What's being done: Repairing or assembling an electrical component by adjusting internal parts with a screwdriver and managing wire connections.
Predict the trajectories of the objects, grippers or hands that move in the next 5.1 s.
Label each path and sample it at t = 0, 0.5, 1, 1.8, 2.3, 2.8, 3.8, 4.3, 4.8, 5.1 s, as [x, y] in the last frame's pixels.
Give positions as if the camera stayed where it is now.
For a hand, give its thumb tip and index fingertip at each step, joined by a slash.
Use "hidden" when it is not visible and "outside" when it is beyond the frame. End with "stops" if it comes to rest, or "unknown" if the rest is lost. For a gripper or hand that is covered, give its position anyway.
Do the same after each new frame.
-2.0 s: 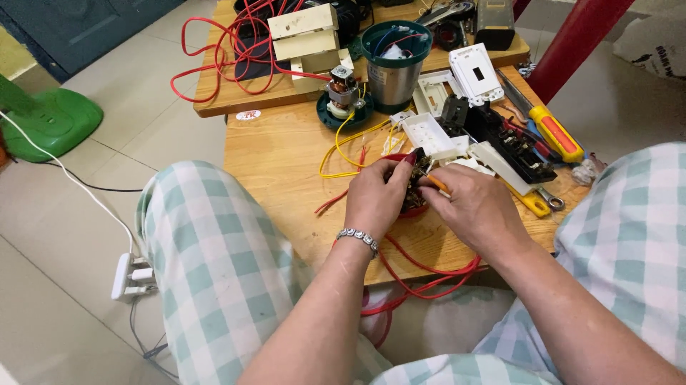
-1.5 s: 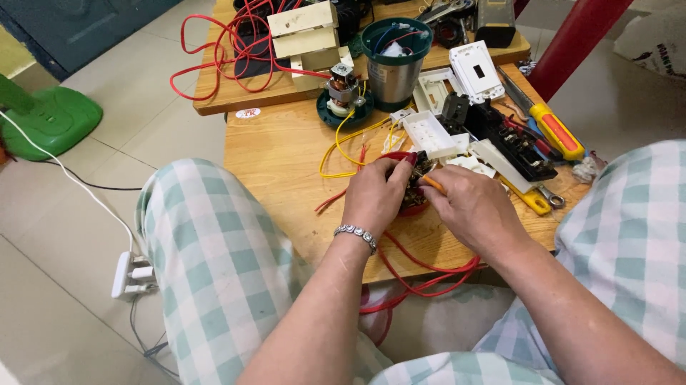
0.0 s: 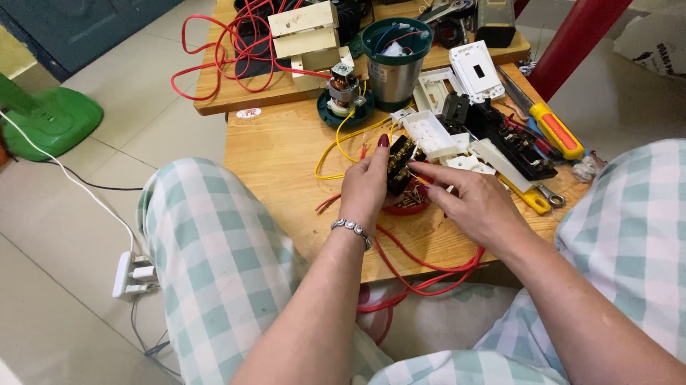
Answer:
black socket plate with brass terminals: [400, 164] [405, 164] [407, 157] [410, 155] [410, 152] [409, 150] [387, 147] [386, 140] [398, 132] [402, 133]
orange screwdriver: [427, 183] [427, 185] [429, 180] [429, 177] [431, 173] [430, 179] [444, 212] [457, 204] [432, 185] [432, 183]
left hand: [398, 141]/[397, 159] [391, 143]/[398, 169] [387, 154]/[395, 163] [387, 150]/[394, 160] [386, 151]/[396, 158] [397, 153]/[399, 157] [375, 150]/[381, 151] [371, 147]/[378, 147] [381, 148]/[386, 145] [386, 149]/[391, 146]
right hand: [440, 190]/[419, 166] [440, 194]/[422, 172] [436, 191]/[421, 160] [439, 185]/[420, 161] [438, 183]/[423, 158] [441, 188]/[419, 165] [433, 181]/[426, 161] [440, 175]/[436, 157] [442, 199]/[424, 173] [440, 194]/[424, 170]

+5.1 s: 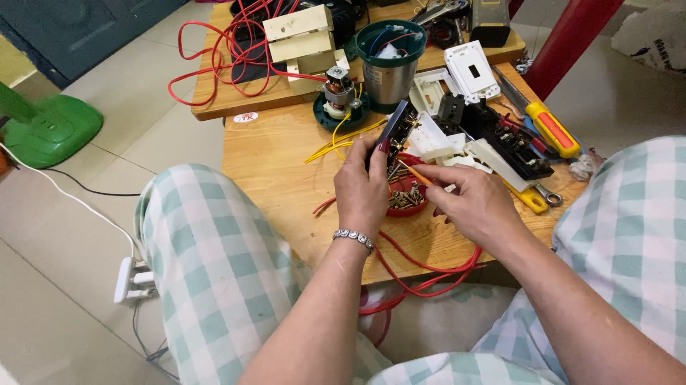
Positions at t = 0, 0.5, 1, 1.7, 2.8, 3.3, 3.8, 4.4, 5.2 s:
orange screwdriver: [426, 181] [426, 179] [425, 178] [425, 180] [432, 188] [420, 178] [421, 177] [432, 194] [432, 193]
right hand: [434, 191]/[418, 169] [435, 189]/[429, 172] [431, 192]/[433, 185] [441, 183]/[432, 188] [423, 200]/[427, 184] [436, 187]/[423, 191] [436, 191]/[426, 183] [431, 182]/[415, 189] [432, 188]/[431, 196]

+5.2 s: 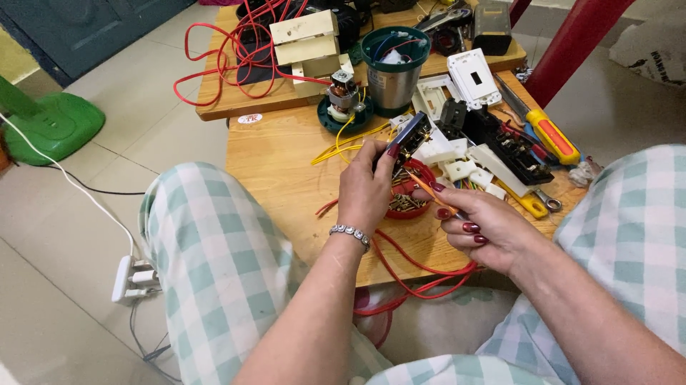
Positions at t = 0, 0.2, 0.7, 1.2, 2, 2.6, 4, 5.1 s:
black socket plate with brass terminals: [407, 139] [404, 138] [383, 154] [387, 154] [399, 144] [403, 149] stops
orange screwdriver: [435, 197] [434, 195] [421, 182] [413, 179] [430, 201] [422, 188] [422, 175] [418, 182]
left hand: [390, 155]/[396, 152] [388, 153]/[394, 150] [368, 158]/[377, 158] [372, 160]/[378, 158] [383, 161]/[391, 152] [389, 165]/[397, 159] [382, 161]/[387, 149] [381, 162]/[388, 150]
right hand: [435, 192]/[435, 200] [431, 186]/[430, 199] [427, 186]/[415, 187] [424, 193]/[414, 183] [427, 186]/[419, 196] [434, 200]/[425, 189] [443, 190]/[428, 175] [439, 191]/[424, 181]

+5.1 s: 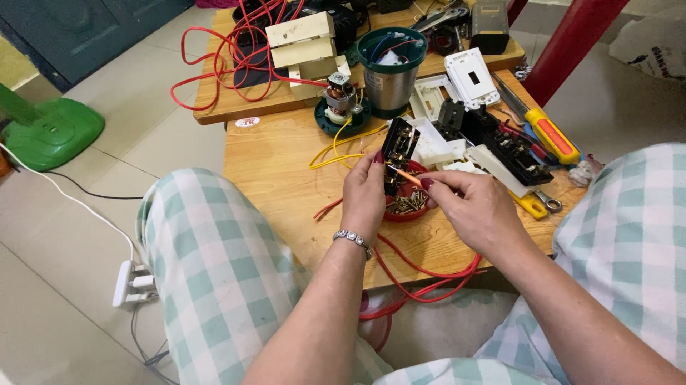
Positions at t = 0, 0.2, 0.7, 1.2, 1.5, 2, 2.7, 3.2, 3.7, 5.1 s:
black socket plate with brass terminals: [398, 151] [399, 152] [393, 153] [394, 150] [397, 150] [398, 152] [394, 152] [389, 154] [391, 156] [417, 159]
orange screwdriver: [416, 182] [417, 182] [416, 180] [419, 180] [420, 182] [416, 188] [417, 183] [418, 190] [409, 183] [451, 174]
yellow wire: [337, 154] [337, 155] [336, 156] [336, 155] [337, 155] [337, 155] [335, 155] [335, 156] [335, 162] [347, 168]
left hand: [379, 163]/[386, 151] [380, 163]/[388, 151] [380, 160]/[384, 147] [383, 163]/[388, 148] [387, 165]/[391, 150] [385, 164]/[390, 149] [382, 163]/[386, 150] [385, 166]/[386, 152] [386, 166]/[383, 157] [400, 173]/[406, 161]
right hand: [436, 191]/[422, 181] [438, 190]/[422, 184] [437, 190]/[421, 183] [439, 188]/[425, 185] [440, 190]/[426, 192] [435, 194]/[424, 199] [441, 193]/[426, 191] [434, 196]/[422, 189] [423, 195]/[411, 186] [421, 187]/[427, 174]

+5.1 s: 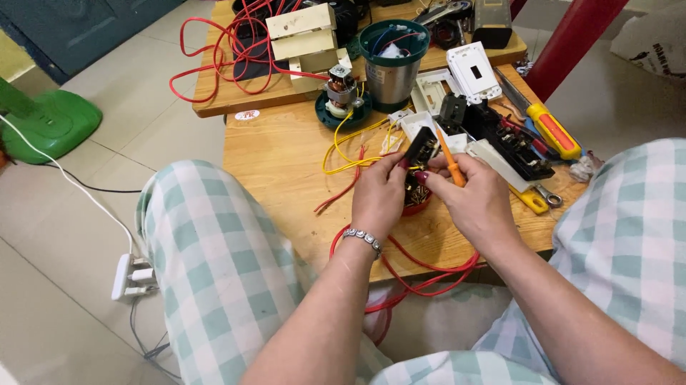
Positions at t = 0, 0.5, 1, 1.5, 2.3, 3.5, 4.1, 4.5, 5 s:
black socket plate with brass terminals: [419, 152] [420, 154] [421, 156] [421, 153] [413, 145] [419, 150] [417, 149] [401, 149] [398, 154]
orange screwdriver: [453, 168] [450, 167] [447, 167] [444, 170] [435, 164] [445, 171] [441, 187] [457, 164] [459, 164]
left hand: [402, 166]/[407, 154] [404, 170]/[411, 157] [404, 172]/[411, 160] [403, 170]/[409, 158] [396, 164]/[403, 148] [401, 168]/[409, 153] [397, 167]/[408, 152] [384, 165]/[388, 152] [382, 162]/[384, 150]
right hand: [422, 180]/[428, 167] [427, 186]/[432, 178] [430, 182]/[427, 167] [430, 177]/[427, 169] [423, 182]/[419, 193] [427, 184]/[424, 187] [423, 182]/[422, 186] [437, 175]/[430, 181] [441, 175]/[437, 162]

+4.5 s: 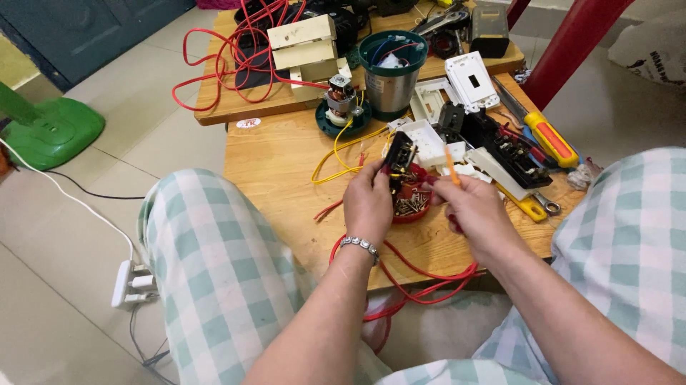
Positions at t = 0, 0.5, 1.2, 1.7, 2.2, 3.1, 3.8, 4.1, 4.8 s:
black socket plate with brass terminals: [399, 159] [396, 164] [406, 162] [412, 162] stops
orange screwdriver: [453, 174] [456, 175] [446, 180] [439, 178] [442, 177] [440, 176] [445, 193] stops
left hand: [382, 175]/[386, 163] [381, 173]/[383, 160] [388, 175]/[392, 160] [395, 177]/[401, 163] stops
right hand: [434, 185]/[428, 190] [438, 184]/[434, 172] [432, 189]/[425, 195] [423, 190]/[422, 172] [430, 184]/[426, 183] [427, 189]/[426, 182] [422, 185]/[420, 192] stops

